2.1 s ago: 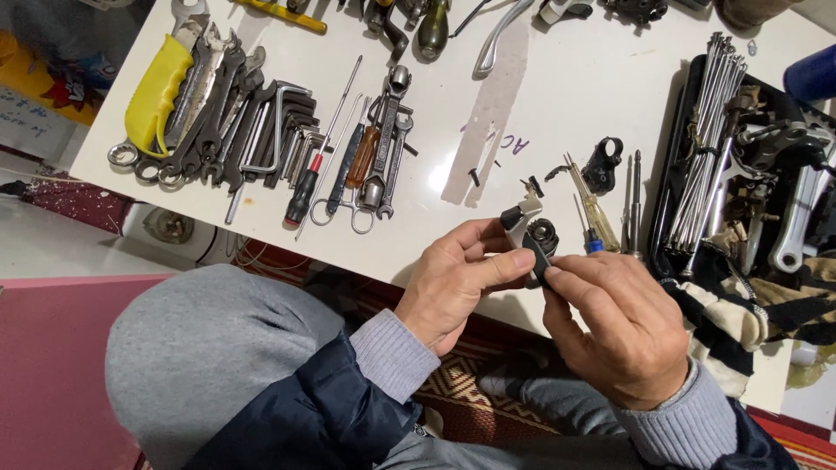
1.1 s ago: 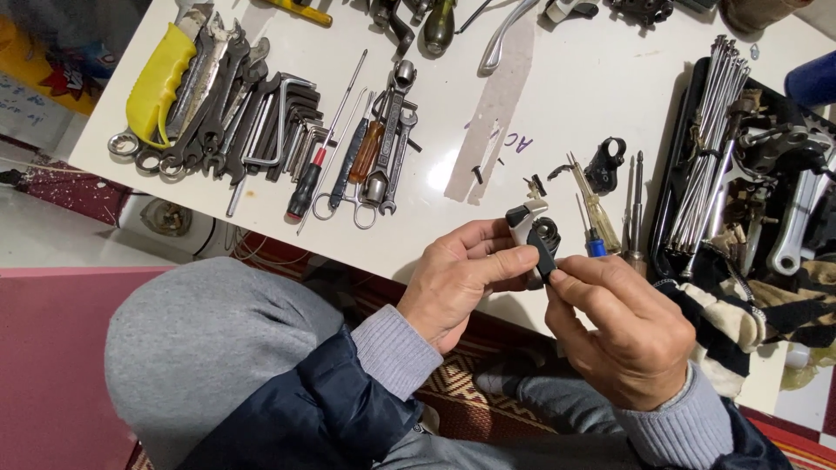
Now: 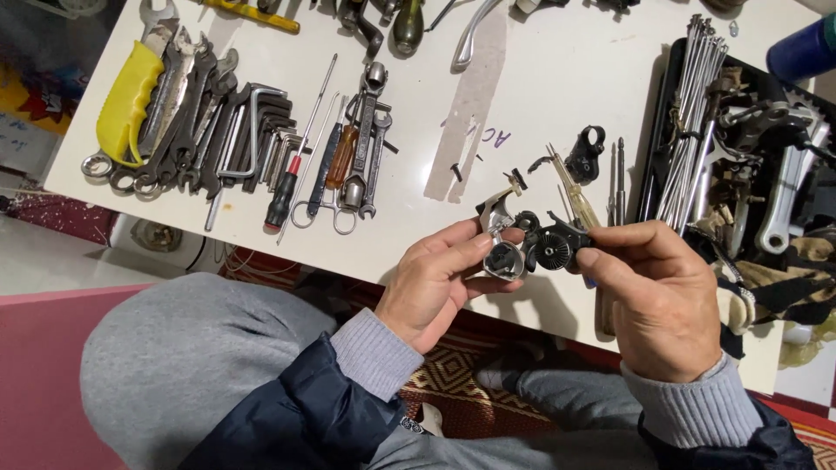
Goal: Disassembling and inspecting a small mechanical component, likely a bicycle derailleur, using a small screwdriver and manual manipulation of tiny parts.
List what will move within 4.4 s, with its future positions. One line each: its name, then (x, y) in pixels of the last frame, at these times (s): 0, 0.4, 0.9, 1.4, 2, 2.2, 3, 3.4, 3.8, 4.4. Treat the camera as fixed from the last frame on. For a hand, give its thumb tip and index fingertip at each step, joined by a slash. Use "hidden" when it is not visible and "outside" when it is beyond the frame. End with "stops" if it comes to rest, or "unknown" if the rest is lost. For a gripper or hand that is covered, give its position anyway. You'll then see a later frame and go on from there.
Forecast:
silver gear indicator housing with round dial: (499, 236) (508, 243) (508, 245) (492, 231) (492, 229) (499, 230) (515, 253) (516, 256) (516, 255) (539, 249)
black shift lever with ratchet wheel: (559, 245) (566, 253) (559, 266) (521, 280) (519, 279) (519, 279) hidden hidden hidden hidden
left hand: (484, 239)/(511, 226) (488, 241)/(514, 218) (491, 244)/(512, 217) (490, 240)/(498, 215) (488, 240)/(499, 212) (500, 248)/(500, 218) (504, 253)/(507, 234) (508, 261)/(512, 239) (507, 261)/(508, 231) (517, 284)/(531, 231)
right hand: (591, 264)/(598, 239) (598, 269)/(605, 251) (587, 285)/(594, 261) (539, 292)/(539, 277) (550, 285)/(550, 257) (543, 297)/(538, 257) (549, 283)/(530, 271) (548, 287)/(530, 275) (543, 288)/(527, 274) (536, 294)/(545, 268)

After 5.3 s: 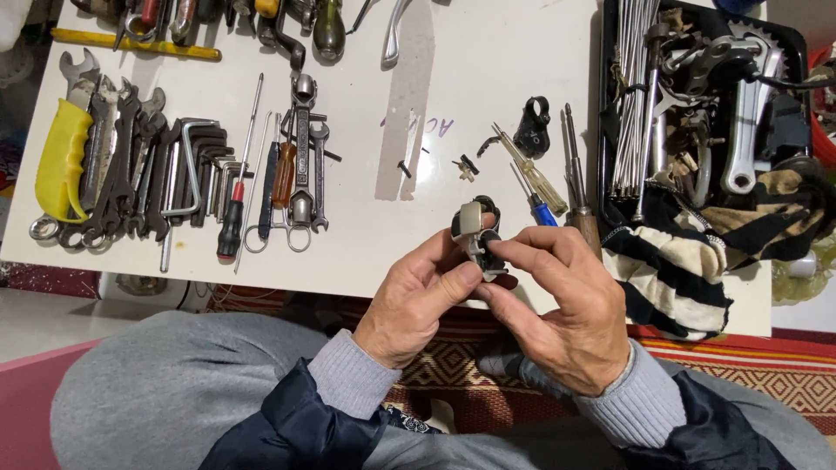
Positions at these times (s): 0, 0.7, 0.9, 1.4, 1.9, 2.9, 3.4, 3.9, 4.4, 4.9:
silver gear indicator housing with round dial: (472, 235) (497, 230) (507, 226) (497, 235) (500, 239) (498, 242) stops
left hand: (474, 272)/(488, 222) (484, 282)/(486, 224) (477, 267)/(487, 227) (471, 267)/(486, 237) (471, 273)/(487, 244) stops
right hand: (487, 291)/(498, 246) (496, 300)/(491, 260) (515, 294)/(502, 252) (533, 271)/(495, 235) (536, 271)/(502, 245) (536, 272)/(507, 246) (532, 265)/(508, 240) (533, 270)/(499, 244) (531, 273)/(503, 243) (531, 266)/(505, 243)

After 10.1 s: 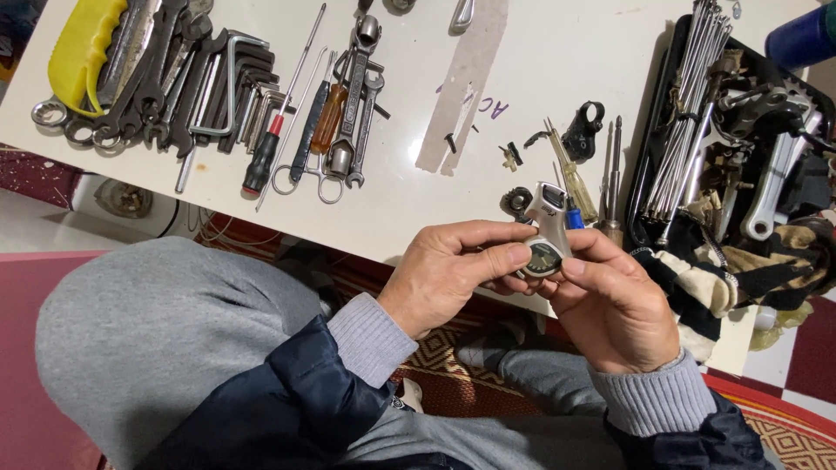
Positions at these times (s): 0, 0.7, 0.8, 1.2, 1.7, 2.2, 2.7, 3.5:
silver gear indicator housing with round dial: (546, 231) (545, 230) (545, 230) (545, 230) (544, 230) (550, 214) (529, 219) (523, 225)
left hand: (521, 260)/(534, 234) (522, 260)/(533, 234) (521, 259)/(534, 233) (521, 260)/(534, 235) (522, 260)/(533, 234) (516, 250)/(525, 216) (525, 253)/(551, 220) (501, 223)/(544, 215)
right hand: (578, 266)/(554, 242) (576, 265)/(552, 235) (576, 266)/(549, 239) (576, 268)/(551, 240) (576, 264)/(554, 240) (565, 263)/(562, 229) (541, 266)/(550, 250) (584, 277)/(583, 257)

